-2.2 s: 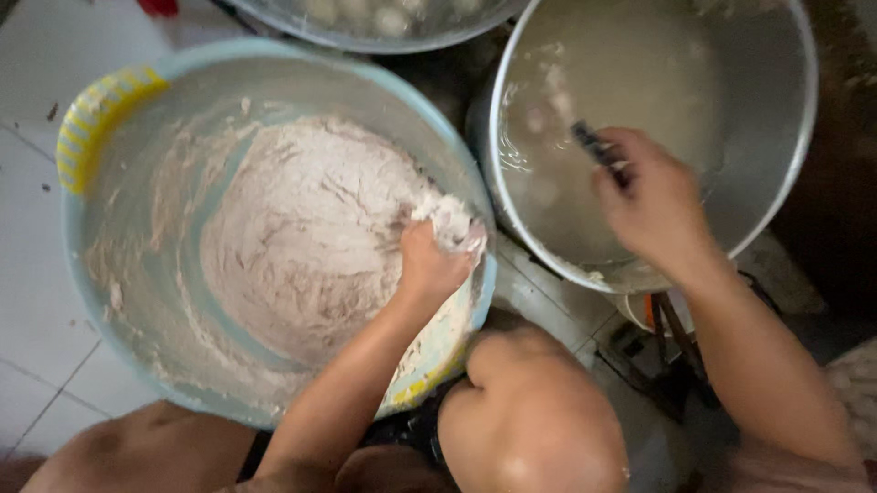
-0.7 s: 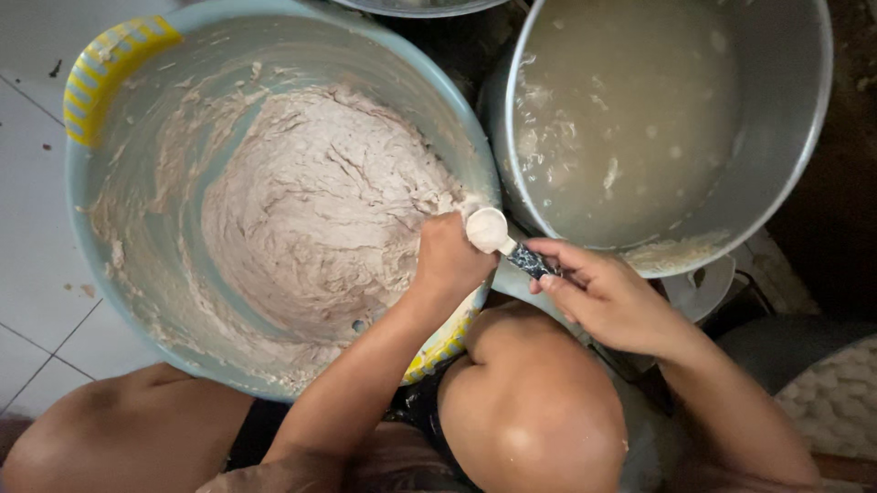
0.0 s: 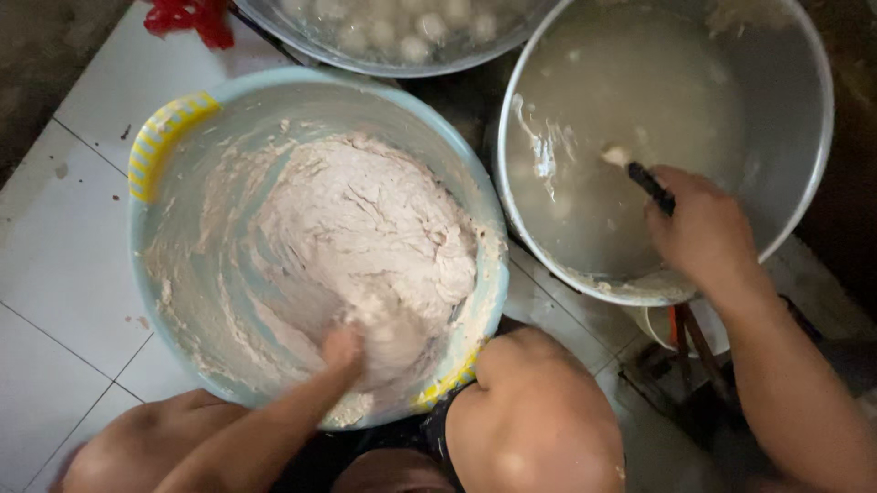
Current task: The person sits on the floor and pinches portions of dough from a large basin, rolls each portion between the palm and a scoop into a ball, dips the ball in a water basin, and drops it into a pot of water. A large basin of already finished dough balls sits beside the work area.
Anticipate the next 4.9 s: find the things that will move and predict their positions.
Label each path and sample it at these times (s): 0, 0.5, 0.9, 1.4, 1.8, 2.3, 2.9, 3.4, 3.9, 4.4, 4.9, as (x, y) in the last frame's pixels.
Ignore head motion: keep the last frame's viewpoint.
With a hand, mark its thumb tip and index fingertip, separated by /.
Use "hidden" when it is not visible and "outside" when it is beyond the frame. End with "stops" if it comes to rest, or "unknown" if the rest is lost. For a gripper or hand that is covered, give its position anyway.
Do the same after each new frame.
white scoop with black handle: (639, 175) (572, 265) (537, 289) (628, 240) (539, 301) (622, 251) (540, 306) (644, 207) (625, 234) (540, 301) (636, 241)
pale pink dough mass: (367, 246) (350, 243) (356, 240) (353, 240) (355, 240) (356, 238) (352, 239) (358, 237) (349, 236) stops
left hand: (368, 320)/(363, 323) (509, 258)/(493, 258) (506, 274)/(495, 263) (493, 261)/(486, 262) (520, 284)/(507, 275) (480, 272)/(470, 272) (521, 291)/(509, 282) (416, 326)/(398, 339) (501, 249)/(487, 257) (509, 276)/(490, 270) (495, 263)/(485, 264)
right hand: (650, 206)/(658, 166) (602, 290)/(585, 269) (565, 311)/(545, 279) (631, 275)/(631, 239) (560, 331)/(549, 290) (639, 281)/(640, 241) (569, 334)/(555, 298) (664, 246)/(659, 207) (639, 267)/(632, 253) (567, 326)/(545, 293) (644, 276)/(641, 237)

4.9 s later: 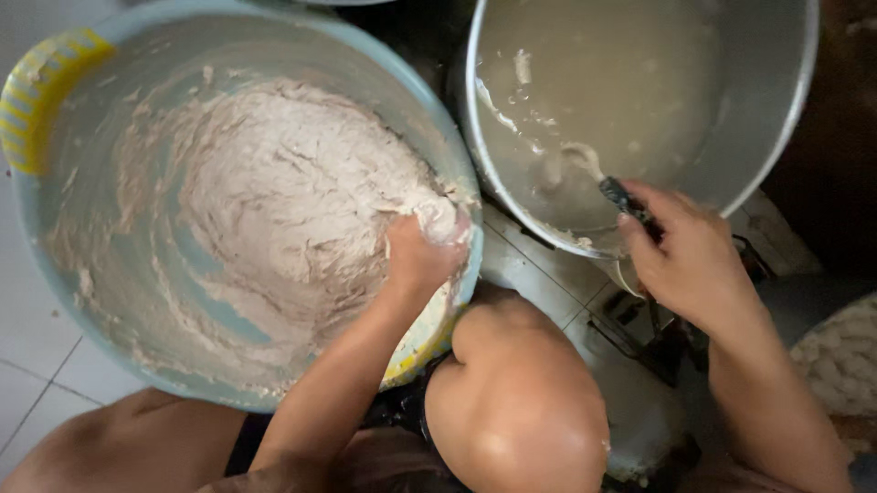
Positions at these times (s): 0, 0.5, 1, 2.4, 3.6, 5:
white scoop with black handle: (608, 188) (523, 253) (612, 194) (622, 144) (532, 238) (505, 249)
left hand: (463, 220)/(453, 223) (495, 234)/(473, 221) (469, 223)/(462, 234) (483, 206)/(468, 212) (499, 230)/(478, 224) (479, 232)/(458, 227)
right hand: (617, 224)/(613, 183) (551, 282)/(526, 243) (616, 233)/(613, 192) (623, 188)/(626, 165) (561, 267)/(552, 228) (532, 282)/(518, 246)

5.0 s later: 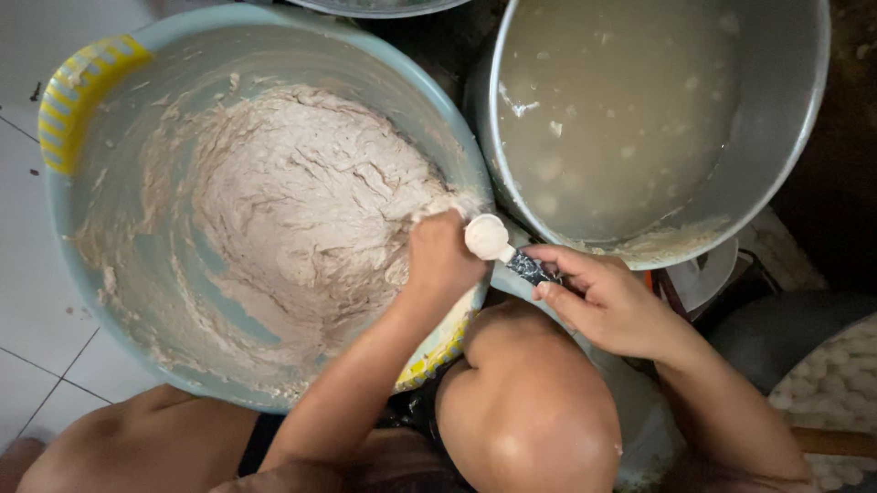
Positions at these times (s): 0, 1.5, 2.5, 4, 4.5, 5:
white scoop with black handle: (515, 259) (869, 475) outside hidden hidden (619, 125)
wooden-handled skimmer: (839, 442) outside outside hidden hidden hidden
pale pink dough mass: (312, 203) (305, 194) (305, 194) (328, 216) (333, 215) (326, 208)
left hand: (489, 241)/(468, 235) (269, 231)/(261, 239) (275, 218)/(267, 222) (382, 267)/(370, 256) (338, 270)/(321, 267) (433, 236)/(424, 207)
right hand: (542, 292)/(529, 256) (813, 442)/(840, 463) (745, 461)/(753, 464) (771, 332)/(799, 342) (747, 224)/(771, 226) (647, 153)/(647, 119)

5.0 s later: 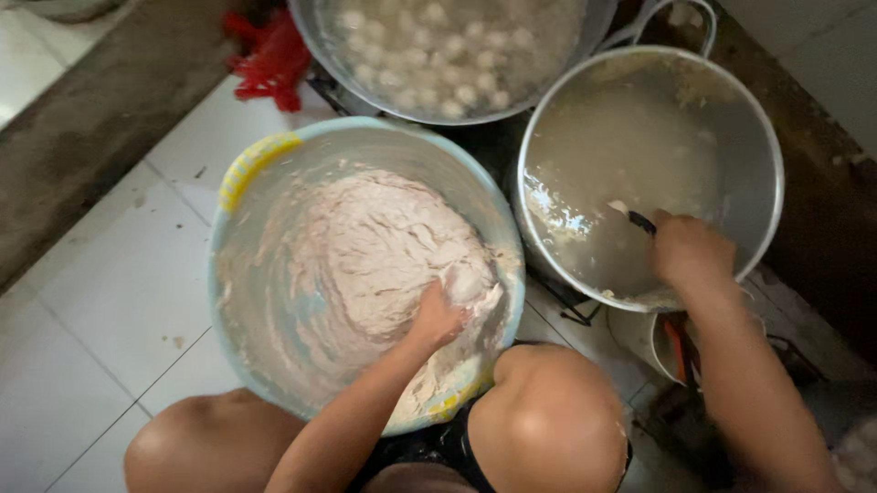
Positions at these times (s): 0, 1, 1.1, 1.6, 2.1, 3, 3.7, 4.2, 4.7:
white scoop with black handle: (636, 218) (597, 275) (613, 266) (551, 300) (595, 272) (551, 308) (569, 305) (607, 279) (585, 299)
left hand: (477, 295)/(471, 273) (488, 283)/(466, 287) (495, 289)/(479, 289) (528, 312)/(518, 294) (464, 272)/(435, 272) (528, 302)/(517, 285) (531, 298)/(516, 293) (501, 303)/(474, 314) (517, 292)/(507, 294)
right hand: (661, 239)/(659, 214) (616, 304)/(605, 266) (631, 293)/(625, 260) (576, 329)/(563, 291) (620, 297)/(606, 267) (576, 331)/(563, 303) (597, 326)/(586, 291) (630, 311)/(621, 276) (610, 324)/(599, 294)

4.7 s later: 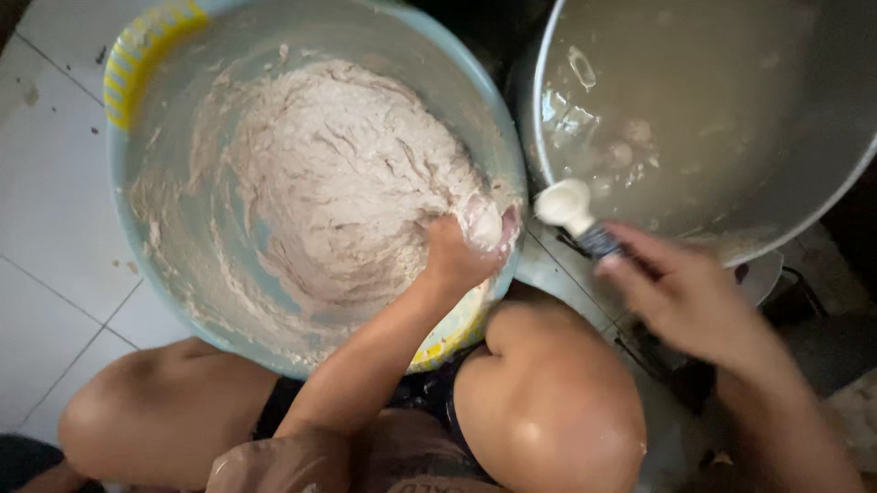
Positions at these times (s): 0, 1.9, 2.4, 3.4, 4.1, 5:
white scoop with black handle: (591, 236) hidden (549, 206) (593, 216) (641, 152) (637, 151)
pale pink dough mass: (349, 181) (354, 181) (343, 176) (350, 185) (353, 185) (372, 201)
left hand: (510, 221)/(498, 223) (471, 192)/(444, 192) (514, 198)/(498, 186) (507, 209)/(488, 213) (489, 198)/(465, 206) (359, 112)/(354, 113)
right hand: (617, 269)/(608, 230) (665, 103)/(684, 70) (574, 239)/(567, 208) (619, 255)/(613, 212) (653, 186)/(661, 135) (652, 198)/(652, 145)

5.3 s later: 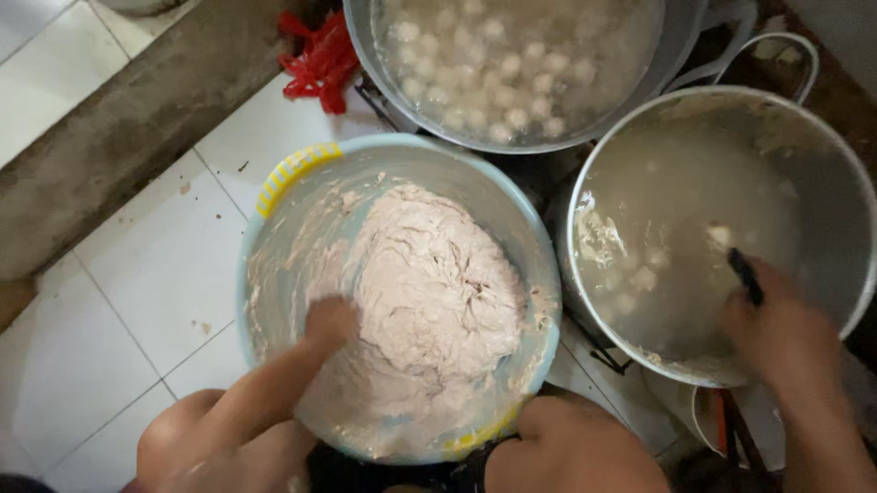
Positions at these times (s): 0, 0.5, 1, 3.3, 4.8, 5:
white scoop with black handle: (737, 260) (726, 264) (580, 340) hidden (599, 366) (585, 374)
left hand: (367, 303)/(357, 309) (497, 346)/(484, 333) (555, 338)/(544, 316) (529, 345)/(510, 332) (559, 351)/(547, 345) (567, 357)/(554, 345)
right hand: (739, 299)/(754, 271) (725, 306)/(736, 272) (601, 374)/(594, 333) (687, 268)/(695, 246) (626, 399)/(619, 361) (607, 405)/(598, 365)

